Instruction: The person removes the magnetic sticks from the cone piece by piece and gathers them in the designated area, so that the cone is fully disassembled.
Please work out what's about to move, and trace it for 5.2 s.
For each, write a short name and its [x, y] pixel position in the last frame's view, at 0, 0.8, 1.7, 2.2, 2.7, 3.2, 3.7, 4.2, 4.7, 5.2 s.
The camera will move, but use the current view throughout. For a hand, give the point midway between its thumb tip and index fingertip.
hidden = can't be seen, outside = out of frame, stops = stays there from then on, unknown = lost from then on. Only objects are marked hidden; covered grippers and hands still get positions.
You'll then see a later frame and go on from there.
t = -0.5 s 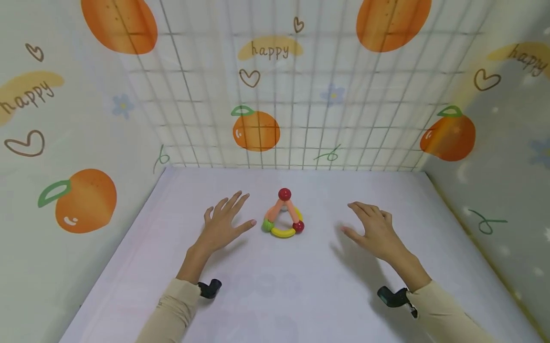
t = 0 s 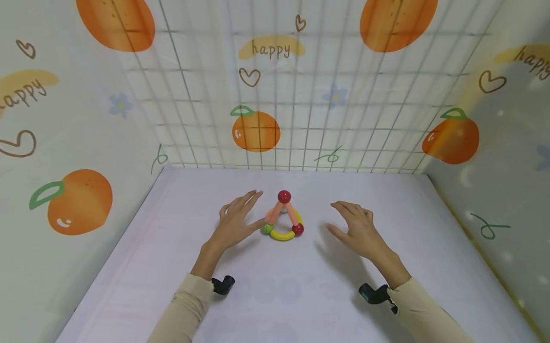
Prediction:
red magnetic ball: [284, 196] [284, 196] [284, 196] [284, 196] [285, 196] [285, 196] [287, 194] [306, 183] [322, 185] [334, 195]
left hand: [263, 206] [275, 205] [282, 199] [283, 201] [282, 201] [283, 202] stops
right hand: [327, 216] [302, 208] [288, 199] [282, 198] [280, 199] [281, 199] [282, 196] [302, 184] [318, 187] [332, 197]

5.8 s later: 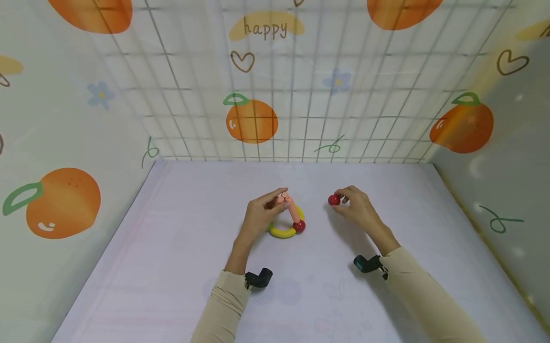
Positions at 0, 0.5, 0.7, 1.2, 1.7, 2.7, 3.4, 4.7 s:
straight pink magnetic stick: [293, 211] [293, 211] [293, 211] [293, 211] [295, 211] [313, 213] [320, 219] [320, 225]
right hand: [332, 202] [331, 205] [326, 199] [290, 202] [291, 203] [321, 210] [333, 218] [304, 212]

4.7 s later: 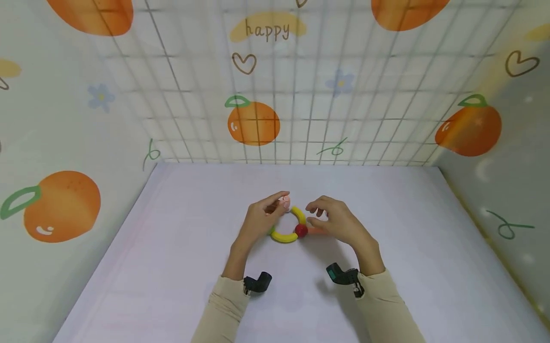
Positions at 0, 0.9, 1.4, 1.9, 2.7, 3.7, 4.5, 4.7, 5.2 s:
straight pink magnetic stick: hidden [276, 212] [270, 211] [258, 214] [246, 226] [244, 222] stops
straight pink magnetic stick: [286, 201] [287, 207] [287, 207] [287, 207] [287, 207] [280, 221] [298, 204] stops
left hand: [286, 199] [275, 203] [262, 204] [246, 208] [232, 225] [262, 211] [282, 201] stops
right hand: [306, 216] [298, 230] [297, 231] [298, 231] [298, 232] [276, 236] [295, 206] [294, 208] [295, 215]

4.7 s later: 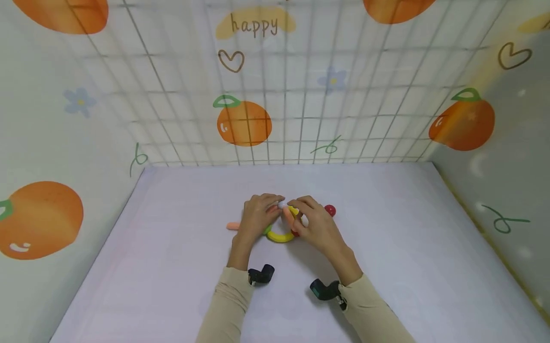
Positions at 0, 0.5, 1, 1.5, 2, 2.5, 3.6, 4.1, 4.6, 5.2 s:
straight pink magnetic stick: [290, 218] [290, 214] [302, 204] [344, 207] [343, 225] [344, 228] [337, 233] stops
left hand: [281, 204] [280, 204] [278, 208] [278, 210] [278, 210] [278, 210] [289, 222] [294, 233] stops
right hand: [289, 211] [289, 218] [306, 203] [347, 205] [347, 220] [351, 222] [337, 227] [324, 234] [321, 238] [325, 241]

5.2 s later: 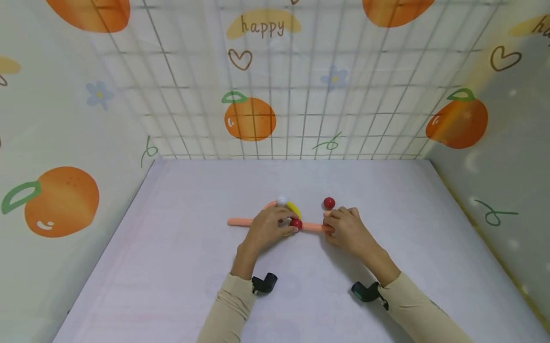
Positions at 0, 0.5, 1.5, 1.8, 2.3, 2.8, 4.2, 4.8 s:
straight pink magnetic stick: [318, 228] [318, 229] [321, 229] [335, 230] [343, 218] [340, 219] hidden hidden
ring of curved magnetic sticks and balls: [282, 218] [282, 218] [285, 219] [281, 217] [282, 217] [282, 217] [282, 217] [275, 206]
left hand: [296, 224] [296, 224] [299, 226] [296, 223] [295, 223] [295, 223] [268, 217] [267, 218]
right hand: [325, 231] [325, 232] [329, 234] [342, 234] [350, 223] [347, 221] [322, 228] [319, 232]

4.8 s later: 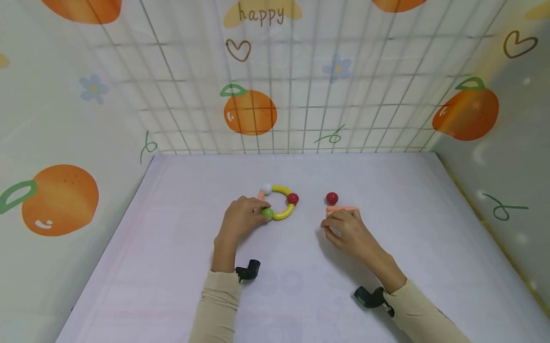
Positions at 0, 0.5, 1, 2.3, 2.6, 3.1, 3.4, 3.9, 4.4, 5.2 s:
straight pink magnetic stick: hidden [263, 236] [287, 230] [293, 220] [300, 224] [335, 212] [341, 216] stops
ring of curved magnetic sticks and balls: [277, 202] [270, 202] [258, 208] stops
right hand: [322, 229] [318, 229] [308, 228] [302, 225] [310, 228] [341, 219] [349, 221] stops

